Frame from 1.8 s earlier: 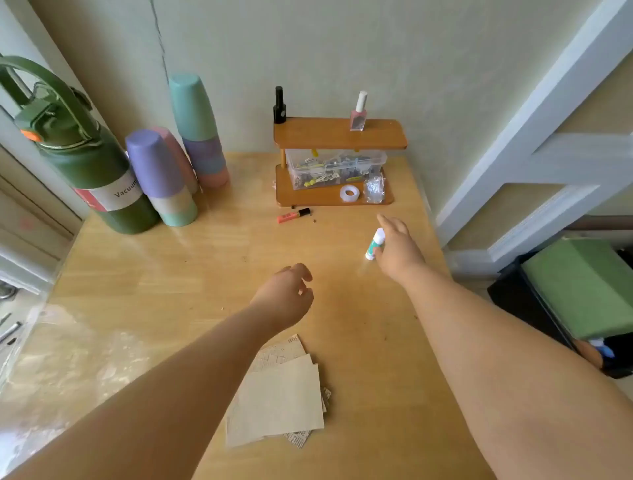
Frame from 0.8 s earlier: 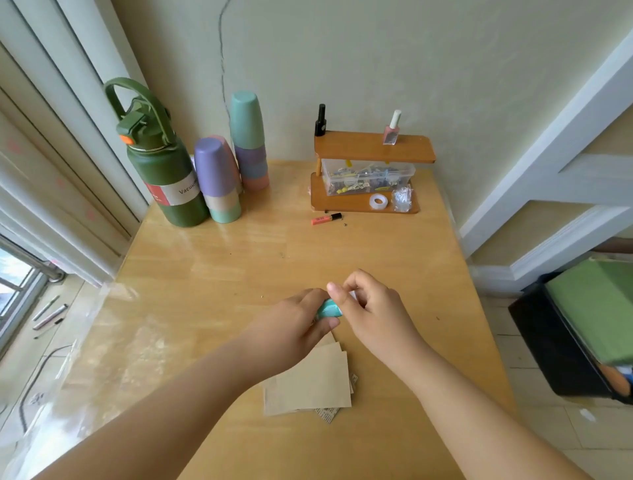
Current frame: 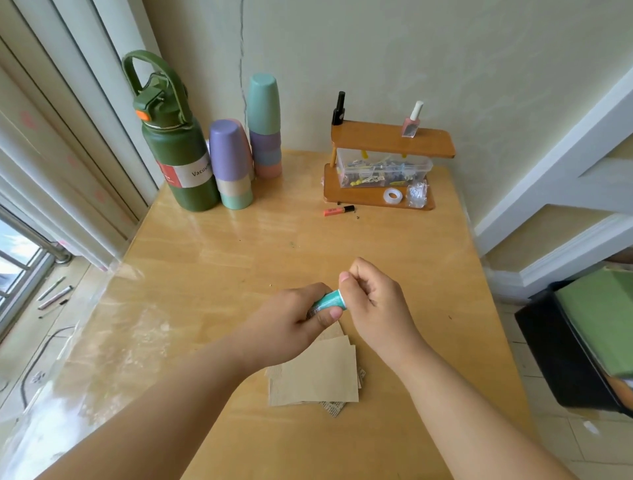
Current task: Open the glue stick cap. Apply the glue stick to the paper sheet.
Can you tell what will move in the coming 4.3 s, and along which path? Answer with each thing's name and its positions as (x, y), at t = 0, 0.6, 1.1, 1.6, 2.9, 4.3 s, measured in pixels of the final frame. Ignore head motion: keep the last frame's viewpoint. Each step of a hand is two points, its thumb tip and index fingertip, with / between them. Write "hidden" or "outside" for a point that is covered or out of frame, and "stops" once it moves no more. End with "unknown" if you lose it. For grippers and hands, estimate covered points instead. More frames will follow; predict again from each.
green and white glue stick: (328, 302) (319, 311) (325, 374) (315, 381) (301, 352) (303, 364)
white glue stick cap: (353, 296) (343, 303) (342, 378) (373, 360) (374, 326) (374, 326)
left hand: (341, 308)/(325, 317) (336, 318)/(320, 318) (338, 383)/(327, 384) (322, 382)/(324, 392) (303, 358)/(314, 349) (305, 373)/(314, 359)
right hand: (343, 274)/(359, 295) (322, 291)/(339, 304) (335, 357)/(352, 375) (373, 345)/(370, 350) (303, 378)/(304, 372) (317, 386)/(314, 389)

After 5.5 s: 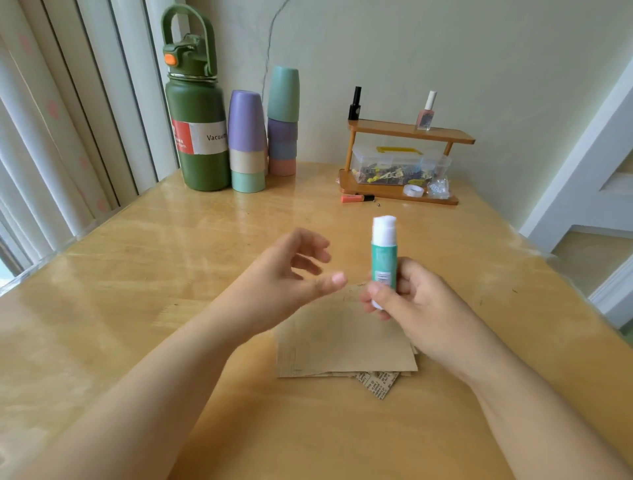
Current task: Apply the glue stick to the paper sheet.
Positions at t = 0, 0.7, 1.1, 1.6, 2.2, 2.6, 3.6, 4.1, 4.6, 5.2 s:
green and white glue stick: (384, 262) (414, 300) (392, 305) (385, 259) (461, 317) (458, 392) (394, 352) (398, 366) (403, 390) (382, 356)
brown paper sheet: (343, 339) (352, 349) (339, 360) (341, 288) (333, 362) (333, 412) (344, 426) stops
stack of printed brown papers: (364, 368) (364, 368) (347, 372) (340, 326) (331, 300) stops
left hand: (357, 278)/(336, 252) (333, 340)/(321, 303) (307, 327)/(312, 303) (311, 267)/(308, 259) (285, 314)/(288, 320) (301, 385)/(307, 349) (337, 454)/(351, 409) (340, 457)/(350, 411) (337, 457)/(337, 411) (321, 445)/(326, 409)
right hand: (360, 283)/(365, 283) (383, 338)/(408, 326) (372, 346)/(397, 337) (372, 280)/(389, 280) (440, 321)/(434, 318) (453, 381)/(457, 384) (373, 343)/(398, 359) (374, 355)/(407, 377) (380, 382)/(417, 404) (362, 347)/(390, 366)

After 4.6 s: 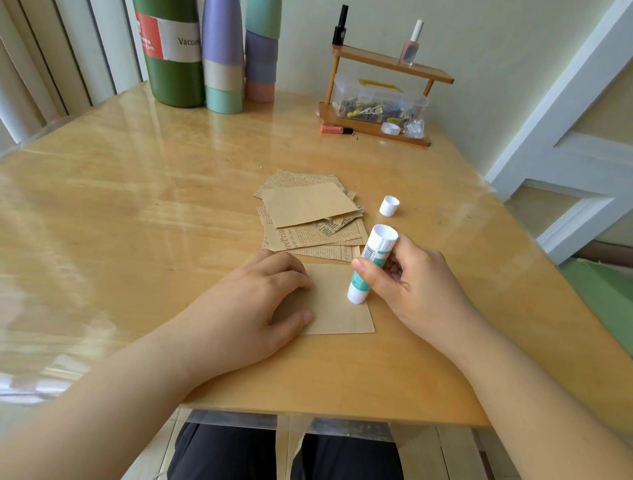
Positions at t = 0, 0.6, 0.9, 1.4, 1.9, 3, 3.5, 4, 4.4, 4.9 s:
green and white glue stick: (371, 263) (355, 240) (361, 264) (343, 238) (347, 256) (331, 256) (321, 246) (316, 237) (318, 262) (306, 248)
left hand: (313, 313)/(313, 290) (301, 303)/(304, 289) (296, 301)/(298, 286) (291, 301)/(292, 283) (287, 293)/(290, 278) (282, 289)/(286, 277) (282, 290)/(286, 278) (282, 289)/(286, 278) (280, 289)/(286, 277) (267, 279)/(274, 275)
right hand: (352, 260)/(381, 271) (338, 236)/(362, 246) (341, 263)/(366, 271) (327, 235)/(348, 245) (330, 254)/(354, 265) (314, 254)/(339, 266) (303, 243)/(329, 253) (298, 232)/(320, 242) (297, 262)/(327, 272) (286, 248)/(311, 253)

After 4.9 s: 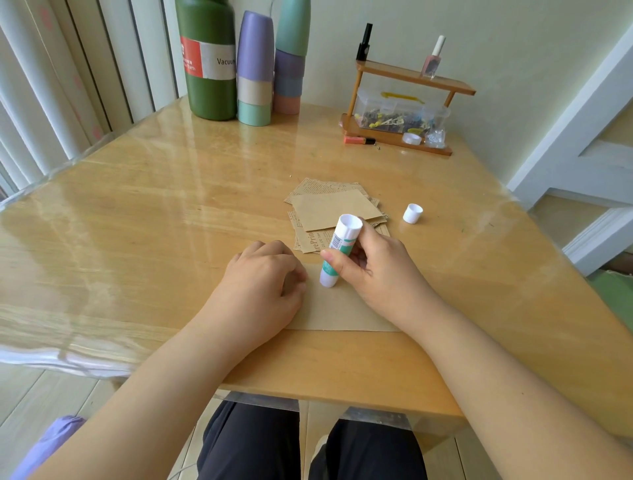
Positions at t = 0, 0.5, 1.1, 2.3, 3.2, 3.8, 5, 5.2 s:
green and white glue stick: (339, 250) (336, 239) (330, 260) (313, 259) (303, 252) (303, 288) (323, 287) (323, 293)
left hand: (301, 278)/(307, 276) (300, 278)/(305, 277) (300, 305)/(300, 272) (289, 305)/(282, 289) (288, 304)/(280, 294) (269, 291)/(274, 294) (284, 303)/(281, 304) (285, 302)/(281, 306)
right hand: (321, 250)/(345, 255) (318, 238)/(335, 242) (310, 260)/(332, 264) (293, 260)/(319, 262) (284, 255)/(305, 260) (279, 294)/(307, 297) (301, 290)/(326, 298) (299, 299)/(329, 305)

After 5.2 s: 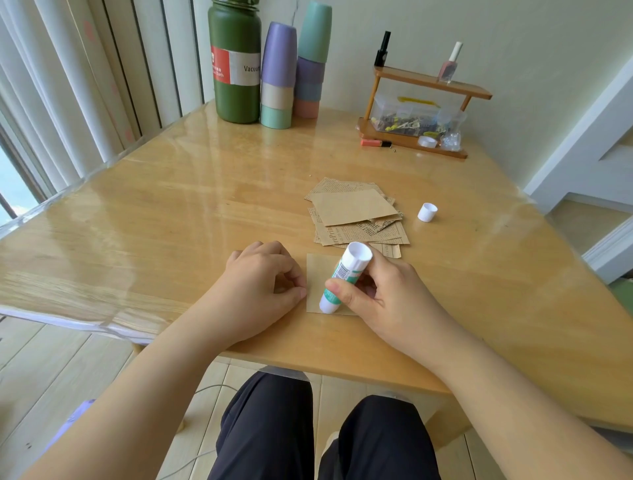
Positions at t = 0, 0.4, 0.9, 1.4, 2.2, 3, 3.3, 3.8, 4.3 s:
green and white glue stick: (344, 277) (348, 259) (356, 267) (366, 281) (378, 274) (382, 259) (389, 268) (406, 288) (400, 263)
right hand: (322, 282)/(350, 287) (329, 261)/(353, 266) (338, 267)/(360, 274) (344, 284)/(375, 290) (359, 276)/(384, 285) (365, 257)/(388, 266) (373, 268)/(394, 278) (389, 291)/(415, 298) (384, 261)/(406, 269)

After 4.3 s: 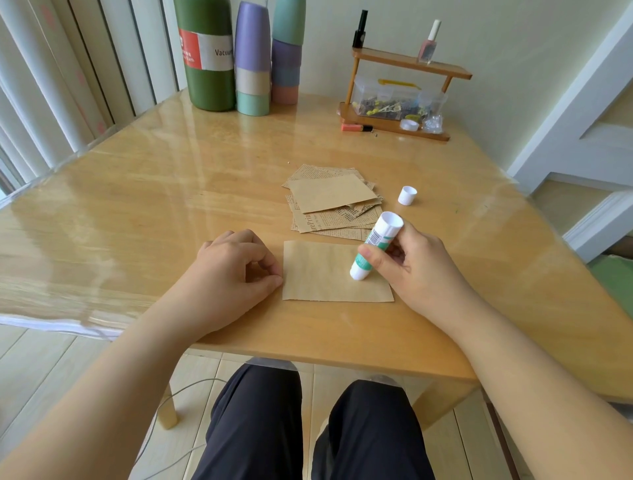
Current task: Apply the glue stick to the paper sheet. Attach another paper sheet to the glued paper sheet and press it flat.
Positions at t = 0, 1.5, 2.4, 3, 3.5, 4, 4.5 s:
green and white glue stick: (375, 246) (392, 251) (491, 228) (444, 202) (429, 197) stops
brown paper sheet: (332, 192) (332, 192) (332, 192) (332, 192) (343, 189) (341, 159) (345, 229)
left hand: (282, 276)/(281, 279) (288, 291)/(285, 293) (290, 291)/(285, 295) (275, 256)/(278, 261) (332, 210)/(328, 188) (301, 147)/(307, 142) (291, 208)/(296, 179)
right hand: (359, 245)/(381, 252) (373, 249)/(397, 257) (495, 212)/(487, 225) (436, 210)/(430, 188) (413, 211)/(429, 190) (439, 199)/(481, 163) (374, 239)/(370, 252)

